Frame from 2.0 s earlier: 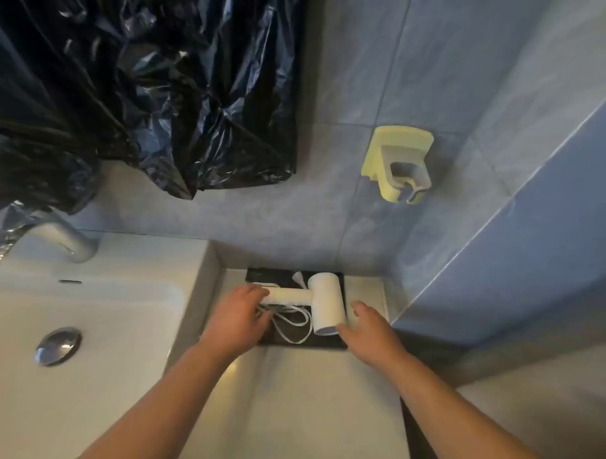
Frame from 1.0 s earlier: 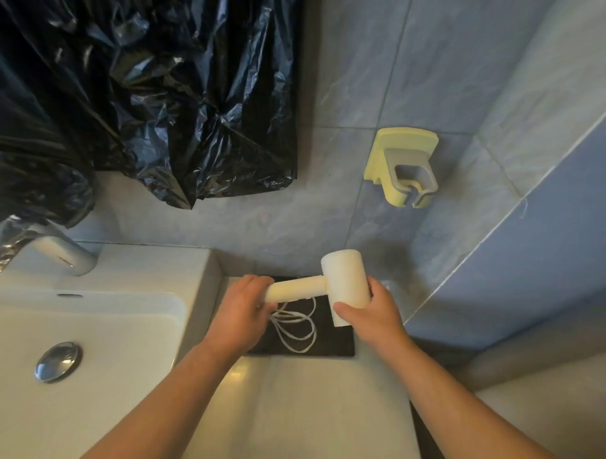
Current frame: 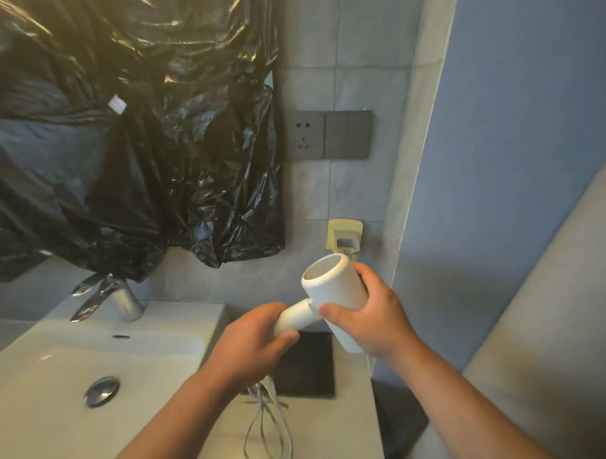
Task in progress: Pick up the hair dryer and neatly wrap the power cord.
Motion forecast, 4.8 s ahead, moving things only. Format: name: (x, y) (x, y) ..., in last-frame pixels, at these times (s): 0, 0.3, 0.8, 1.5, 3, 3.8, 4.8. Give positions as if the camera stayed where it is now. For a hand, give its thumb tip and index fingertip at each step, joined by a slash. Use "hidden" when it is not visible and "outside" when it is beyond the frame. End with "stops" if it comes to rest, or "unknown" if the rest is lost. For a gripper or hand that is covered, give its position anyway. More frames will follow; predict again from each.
white hair dryer with power cord: (325, 301) (324, 309) (296, 289) (258, 228) (207, 271) (210, 299) (195, 258)
left hand: (298, 328)/(293, 317) (299, 330)/(293, 320) (269, 310)/(270, 306) (252, 261)/(263, 272) (233, 262)/(231, 247) (221, 213)/(228, 229) (157, 180)/(168, 200)
right hand: (321, 308)/(338, 268) (317, 321)/(334, 273) (285, 293)/(303, 258) (288, 228)/(309, 203) (258, 242)/(262, 245) (272, 274)/(276, 267) (322, 284)/(319, 285)

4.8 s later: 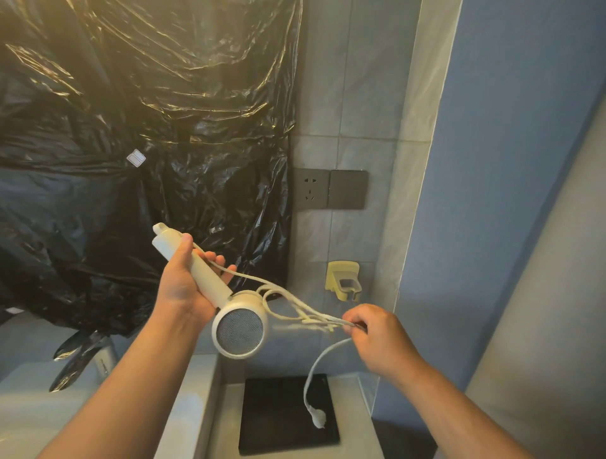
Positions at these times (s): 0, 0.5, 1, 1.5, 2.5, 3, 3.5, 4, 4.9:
white hair dryer with power cord: (230, 307) (219, 283) (240, 278) (264, 299) (289, 294) (310, 290) (314, 286) (307, 273) (292, 241)
left hand: (194, 233)/(204, 252) (175, 210)/(189, 228) (197, 199)/(210, 218) (242, 217)/(250, 232) (238, 217)/(233, 218) (277, 305)/(276, 269) (273, 299)/(293, 267) (271, 296)/(284, 261) (280, 259)/(280, 282)
right hand: (347, 324)/(344, 325) (369, 369)/(360, 362) (347, 390)/(347, 398) (304, 296)/(295, 296) (302, 288)/(296, 294) (320, 278)/(317, 282) (330, 268)/(328, 278) (339, 263)/(343, 263) (318, 280)/(320, 299)

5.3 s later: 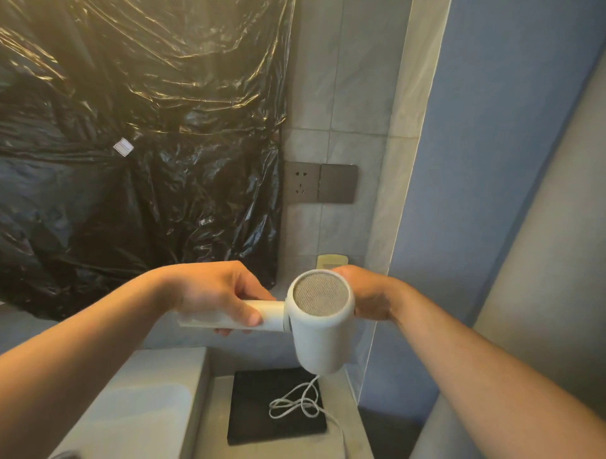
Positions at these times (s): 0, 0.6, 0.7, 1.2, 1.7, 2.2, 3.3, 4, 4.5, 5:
white hair dryer with power cord: (301, 318) (279, 288) (277, 276) (289, 259) (297, 261) (294, 260) (302, 340) (284, 331) (269, 276) (275, 262)
left hand: (265, 326)/(280, 321) (269, 300)/(271, 287) (272, 293)/(274, 276) (277, 276)/(282, 278) (287, 279)/(289, 268) (287, 297)/(282, 282) (256, 349)/(272, 357) (263, 345)/(267, 325) (256, 302)/(251, 286) (267, 292)/(267, 251)
right hand: (309, 304)/(301, 304) (296, 285)/(286, 288) (293, 282)/(282, 287) (297, 282)/(296, 293) (313, 271)/(309, 281) (311, 271)/(308, 286) (305, 317)/(308, 321) (294, 306)/(285, 315) (292, 295)/(257, 285) (287, 289)/(280, 287)

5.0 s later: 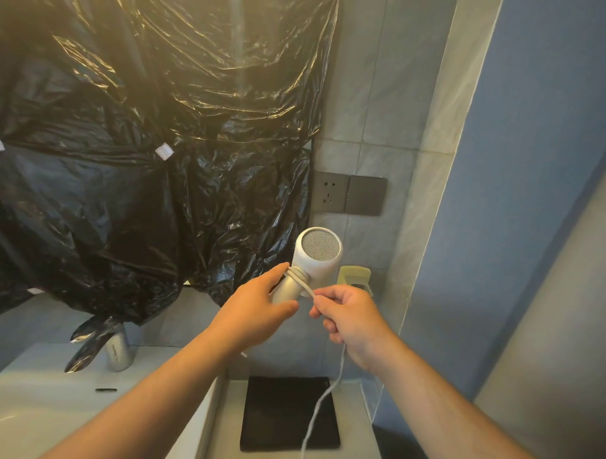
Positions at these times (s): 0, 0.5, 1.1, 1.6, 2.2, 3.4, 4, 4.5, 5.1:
white hair dryer with power cord: (304, 271) (312, 257) (325, 264) (376, 272) (397, 273) (392, 213) (399, 225) (414, 219) (442, 223)
left hand: (296, 301)/(296, 259) (309, 292)/(322, 271) (330, 302)/(344, 301) (395, 315)/(363, 289) (415, 313)/(366, 237) (407, 213)/(359, 176) (416, 234)/(379, 183) (425, 240)/(391, 160) (462, 255)/(417, 150)
right hand: (315, 299)/(309, 297) (318, 278)/(311, 289) (334, 273)/(319, 291) (381, 287)/(369, 300) (409, 283)/(412, 300) (408, 264)/(402, 263) (423, 236)/(428, 226) (431, 219)/(425, 225) (459, 233)/(467, 225)

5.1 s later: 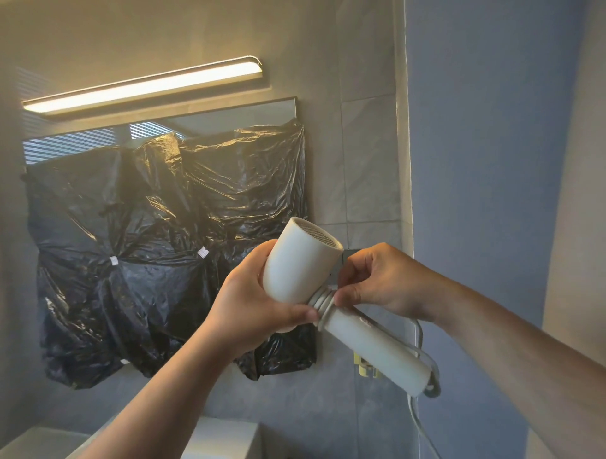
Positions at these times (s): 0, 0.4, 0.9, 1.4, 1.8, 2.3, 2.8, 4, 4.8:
white hair dryer with power cord: (312, 297) (311, 282) (292, 266) (291, 269) (302, 284) (307, 286) (311, 284) (287, 273) (297, 289)
left hand: (321, 320)/(296, 248) (318, 296)/(292, 231) (303, 271)/(264, 237) (305, 275)/(258, 234) (314, 299)/(281, 242) (313, 298)/(290, 238) (312, 292)/(292, 234) (299, 271)/(257, 243) (306, 296)/(274, 257)
right hand: (329, 303)/(338, 296) (357, 275)/(342, 275) (321, 296)/(310, 300) (311, 309)/(312, 320) (327, 290)/(324, 290) (326, 283)/(330, 280) (335, 284)/(341, 275) (317, 298)/(304, 289) (324, 299)/(324, 297)

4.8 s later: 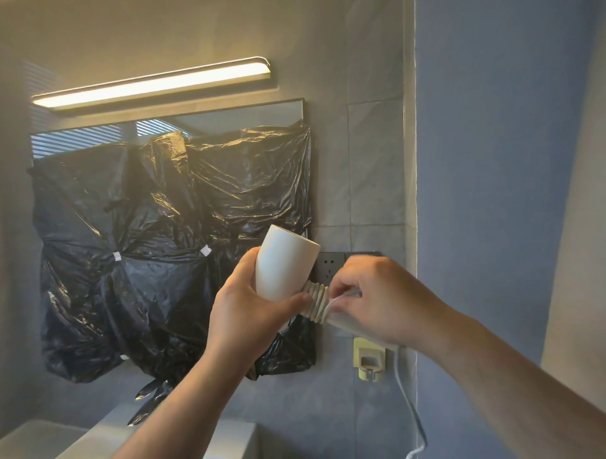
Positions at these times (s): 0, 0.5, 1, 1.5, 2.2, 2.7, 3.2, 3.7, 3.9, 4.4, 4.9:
white hair dryer with power cord: (300, 290) (306, 293) (305, 291) (307, 294) (305, 297) (307, 288) (291, 280) (296, 278) (303, 285) (310, 298) (316, 292)
left hand: (309, 297)/(279, 257) (337, 333)/(263, 236) (343, 322)/(275, 233) (311, 305)/(293, 233) (306, 306)/(290, 226) (304, 285)/(285, 226) (293, 273)/(258, 239) (301, 279)/(253, 227) (308, 287)/(274, 230) (312, 299)/(298, 233) (315, 287)/(301, 233)
right hand: (328, 300)/(327, 299) (330, 294)/(346, 297) (332, 297)/(347, 305) (332, 303)/(335, 308) (329, 311)/(334, 318) (358, 301)/(336, 288) (318, 326)/(300, 315) (322, 318)/(317, 321) (330, 310)/(322, 310) (336, 321)/(352, 311) (365, 285)/(357, 285)

